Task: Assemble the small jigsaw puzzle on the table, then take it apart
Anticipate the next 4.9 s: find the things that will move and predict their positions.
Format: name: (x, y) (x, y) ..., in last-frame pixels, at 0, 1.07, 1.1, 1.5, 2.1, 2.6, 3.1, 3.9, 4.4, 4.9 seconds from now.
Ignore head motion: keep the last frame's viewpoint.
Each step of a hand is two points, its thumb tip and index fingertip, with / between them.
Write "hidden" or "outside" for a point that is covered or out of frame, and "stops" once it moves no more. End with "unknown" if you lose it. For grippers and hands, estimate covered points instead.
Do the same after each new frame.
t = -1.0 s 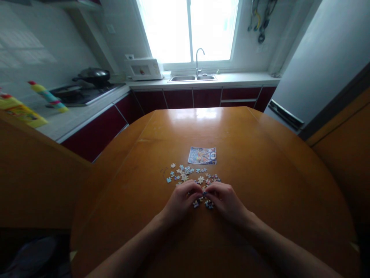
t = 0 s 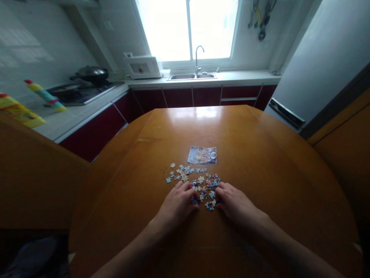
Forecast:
puzzle reference picture sheet: (202, 155) (202, 155) (202, 155) (202, 155) (202, 155) (202, 155) (202, 155) (202, 155) (202, 156) (182, 154)
pile of jigsaw puzzle pieces: (202, 188) (199, 187) (199, 187) (201, 186) (202, 185) (202, 182) (199, 189) (193, 192) (184, 195) (164, 180)
left hand: (196, 207)/(197, 201) (186, 208)/(189, 207) (186, 208)/(189, 207) (193, 197)/(197, 199) (197, 196)/(200, 195) (205, 203)/(205, 208) (180, 173)/(181, 173) (186, 173)/(186, 165) (213, 214)/(216, 191) (188, 177)/(192, 166)
right hand: (219, 205)/(217, 203) (216, 203)/(210, 204) (216, 203)/(210, 205) (217, 198)/(215, 204) (215, 201)/(211, 207) (207, 200)/(208, 201) (217, 185)/(214, 188) (195, 187)/(201, 173) (209, 160)/(208, 152) (184, 162)/(183, 158)

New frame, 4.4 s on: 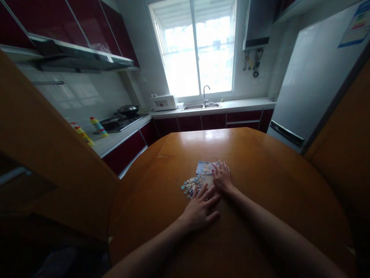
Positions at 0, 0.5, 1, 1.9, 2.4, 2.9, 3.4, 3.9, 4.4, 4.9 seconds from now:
puzzle reference picture sheet: (208, 168) (192, 166) (185, 164) (185, 164) (184, 164) (185, 166) (197, 164) (251, 167) (259, 173) (262, 173)
pile of jigsaw puzzle pieces: (193, 187) (179, 180) (174, 181) (174, 181) (174, 181) (177, 186) (180, 186) (203, 195) (222, 195) (230, 192)
left hand: (216, 214)/(219, 195) (196, 184)/(200, 176) (211, 182)/(212, 172) (221, 180)/(220, 171) (191, 168)/(193, 162) (179, 174)/(178, 169) (182, 176)/(182, 170) (206, 186)/(205, 178) (220, 190)/(222, 180) (234, 201)/(232, 183)
right hand: (213, 170)/(213, 165) (193, 172)/(193, 170) (215, 174)/(213, 167) (227, 180)/(227, 170) (229, 179)/(229, 171) (190, 174)/(191, 167) (201, 169)/(203, 166) (254, 178)/(257, 175) (259, 180)/(257, 171) (245, 179)/(237, 171)

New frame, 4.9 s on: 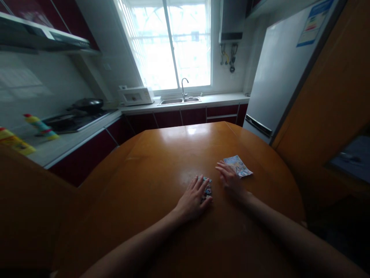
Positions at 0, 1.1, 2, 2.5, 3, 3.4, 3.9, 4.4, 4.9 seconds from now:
pile of jigsaw puzzle pieces: (206, 192) (204, 204) stops
pale blue jigsaw piece: hidden hidden hidden hidden (204, 181) (216, 187) stops
pale jigsaw piece: hidden hidden hidden hidden hidden hidden (195, 193) (181, 201) (180, 201)
left hand: (211, 199)/(209, 181) (194, 196)/(194, 197) (192, 192)/(194, 194) (192, 193)/(194, 196) (185, 190)/(184, 194) (191, 190)/(191, 193) (196, 196)/(196, 196) (181, 200)/(178, 204) (200, 202)/(201, 202)
right hand: (221, 175)/(214, 168) (206, 170)/(202, 172) (206, 176)/(204, 178) (198, 191)/(197, 191) (206, 179)/(206, 184) (219, 184)/(223, 187) (206, 194)/(203, 196) (227, 200)/(226, 200) (219, 207)/(216, 205)

